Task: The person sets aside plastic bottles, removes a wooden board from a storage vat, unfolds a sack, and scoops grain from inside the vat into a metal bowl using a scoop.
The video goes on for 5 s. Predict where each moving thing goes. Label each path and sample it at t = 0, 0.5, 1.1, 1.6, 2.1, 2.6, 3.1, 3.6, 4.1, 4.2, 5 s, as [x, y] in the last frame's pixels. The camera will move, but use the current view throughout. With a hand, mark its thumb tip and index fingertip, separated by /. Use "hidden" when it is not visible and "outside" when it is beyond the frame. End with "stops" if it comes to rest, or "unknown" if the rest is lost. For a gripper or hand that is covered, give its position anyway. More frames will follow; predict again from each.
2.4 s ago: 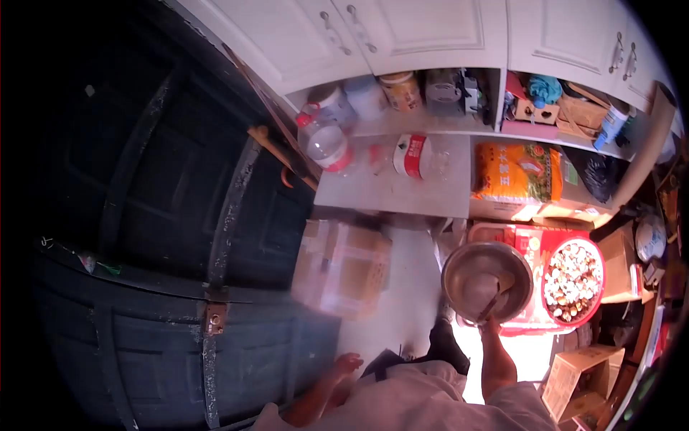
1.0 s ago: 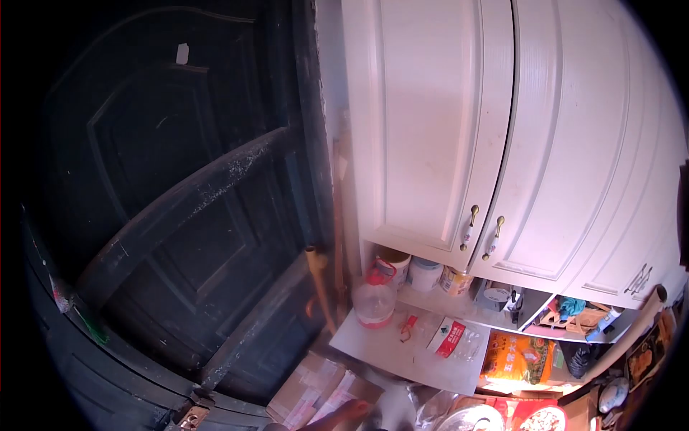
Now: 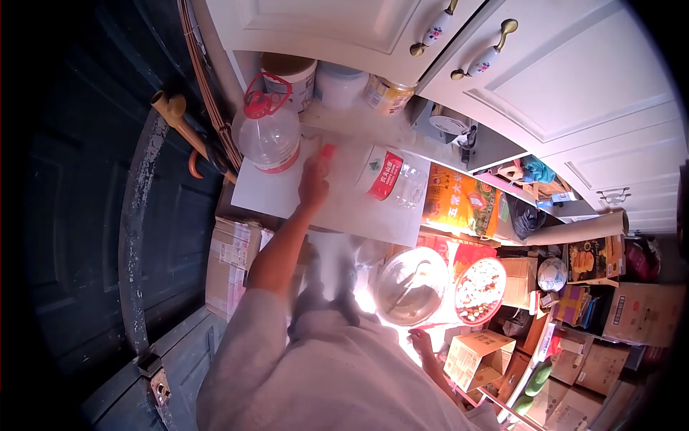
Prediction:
smaller clear plastic bottle with red label: [382, 175] [382, 174] [391, 199] [411, 225] [388, 241] [379, 222] [442, 268] [355, 298] [311, 325] [306, 325] [255, 355]
larger clear plastic bottle with red label: [269, 138] [269, 138] [269, 138] [269, 138] [269, 138] [269, 138] [266, 153] [269, 244] [250, 299] [249, 299] [208, 304]
left hand: [322, 179]/[322, 162] [324, 166]/[323, 165] [355, 236]/[357, 249] [378, 252]/[374, 252] [386, 226]/[391, 223] [342, 145]/[332, 128] [255, 112]/[254, 93] [253, 249]/[252, 231] [258, 320]/[253, 301] [251, 319]/[249, 301] [216, 344]/[218, 342]
right hand: [410, 337]/[409, 332] [403, 334]/[400, 329] [356, 259]/[359, 248] [398, 269]/[392, 260] [402, 236]/[398, 222] [403, 220]/[397, 213] [430, 244]/[422, 240] [359, 281]/[351, 278] [274, 314]/[267, 310] [269, 314]/[262, 310] [231, 342]/[230, 335]

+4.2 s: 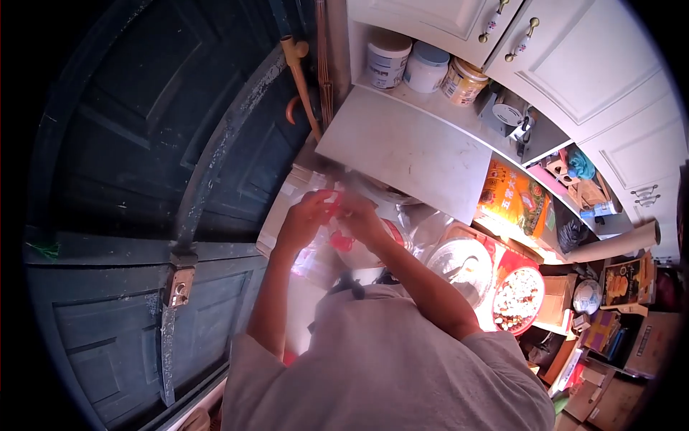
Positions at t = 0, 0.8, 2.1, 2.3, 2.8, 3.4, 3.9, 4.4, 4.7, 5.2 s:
smaller clear plastic bottle with red label: [371, 236] [315, 247] [346, 216] [349, 215] [353, 216] [353, 220] [348, 236] [351, 237] [352, 232] [355, 216]
larger clear plastic bottle with red label: [312, 226] [273, 218] [313, 247] stops
left hand: [324, 215]/[329, 197] [283, 223]/[285, 222] [318, 225]/[320, 217] [318, 221]/[319, 213] [319, 217]/[320, 209] [309, 225]/[314, 218] [309, 228]/[313, 224] [312, 222]/[314, 215] [313, 216]/[313, 207] [313, 206]/[314, 198]
right hand: [340, 218]/[335, 212] [301, 221]/[301, 218] [311, 216]/[313, 216] [314, 219]/[310, 216] [328, 216]/[319, 212] [324, 218]/[321, 215] [321, 217]/[318, 216] [326, 210]/[324, 204] [331, 208]/[333, 201] [330, 219]/[330, 219]

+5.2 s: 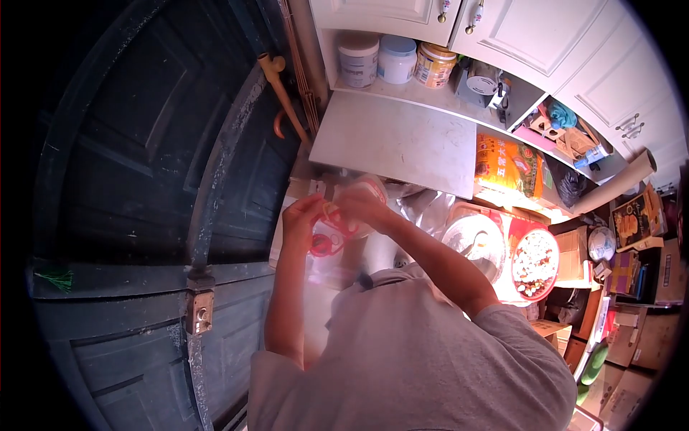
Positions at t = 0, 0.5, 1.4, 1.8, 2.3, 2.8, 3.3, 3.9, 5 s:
left hand: [320, 202]/[319, 195] [304, 201]/[298, 195] [341, 214]/[341, 203] [342, 219]/[344, 211] [339, 218]/[337, 212] [345, 222]/[340, 213] [327, 211]/[329, 205] [329, 210]/[331, 215] [341, 226]/[334, 215]
right hand: [339, 209]/[339, 210] [366, 220]/[373, 232] [345, 219]/[344, 218] [353, 233]/[355, 228] [346, 219]/[351, 215] [349, 216]/[349, 213] [360, 223]/[358, 225] [361, 219]/[362, 220] [363, 236]/[363, 233]

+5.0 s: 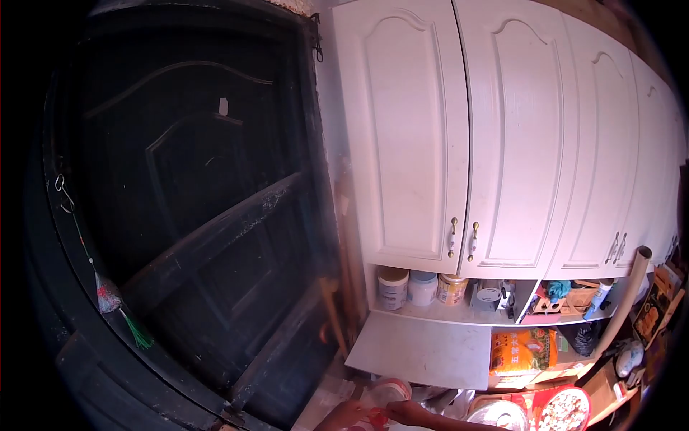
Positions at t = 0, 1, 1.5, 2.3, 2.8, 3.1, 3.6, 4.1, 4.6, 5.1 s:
smaller clear plastic bottle with red label: [389, 395] [380, 361] [409, 354] [364, 356] [301, 268] [345, 235] [340, 150] [318, 118] [317, 130] [320, 116]
larger clear plastic bottle with red label: hidden [388, 419] [403, 413] [359, 411] [326, 330] [296, 282] [255, 174] [252, 100] [249, 122] [246, 80]
left hand: [370, 407]/[365, 400] [369, 371]/[363, 373] [393, 370]/[392, 369] [346, 360]/[343, 348] [289, 358]/[302, 347] [318, 350]/[298, 328] [290, 274]/[277, 242] [281, 175]/[254, 165] [271, 191]/[249, 169] [250, 202]/[249, 192]
right hand: [387, 415]/[386, 414] [397, 372]/[395, 370] [402, 374]/[399, 364] [363, 344]/[366, 340] [323, 201]/[322, 198] [312, 146]/[314, 146] [297, 60]/[300, 58] [312, 31]/[310, 31] [300, 53]/[300, 55] [314, 41]/[312, 41]

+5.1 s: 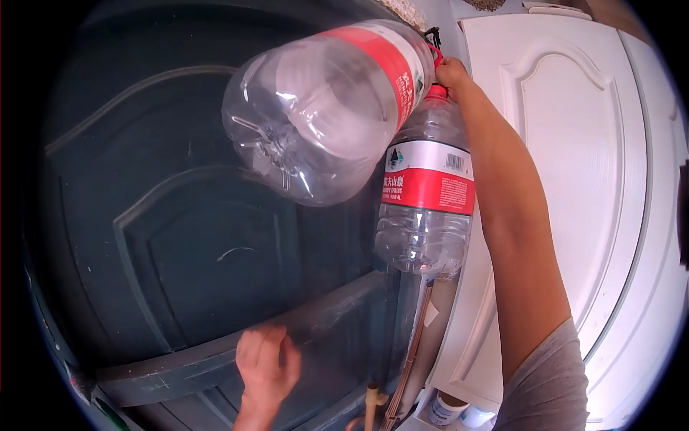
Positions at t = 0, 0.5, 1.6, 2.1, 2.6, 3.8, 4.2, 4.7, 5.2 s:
larger clear plastic bottle with red label: [328, 108] [325, 146] hidden hidden hidden hidden hidden hidden hidden

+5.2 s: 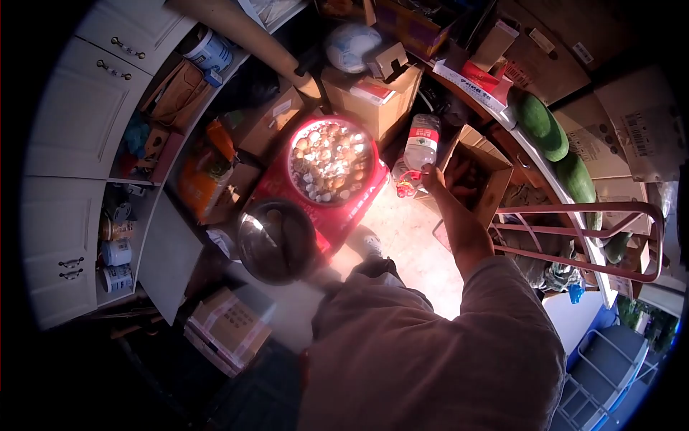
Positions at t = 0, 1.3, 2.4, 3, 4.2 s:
smaller clear plastic bottle with red label: [422, 141] [386, 182] stops
larger clear plastic bottle with red label: [408, 178] [371, 207] stops
pale wooden board: [169, 255] [169, 255] [176, 269] [174, 281] [197, 362]
left hand: [317, 355]/[313, 352] [286, 382]/[288, 380] [201, 337]/[204, 333] [188, 321]/[185, 319] [231, 403]/[227, 396]
right hand: [423, 174]/[423, 167] [299, 291]/[305, 291] [190, 243]/[198, 238] [179, 275]/[188, 270] [195, 416]/[198, 410]

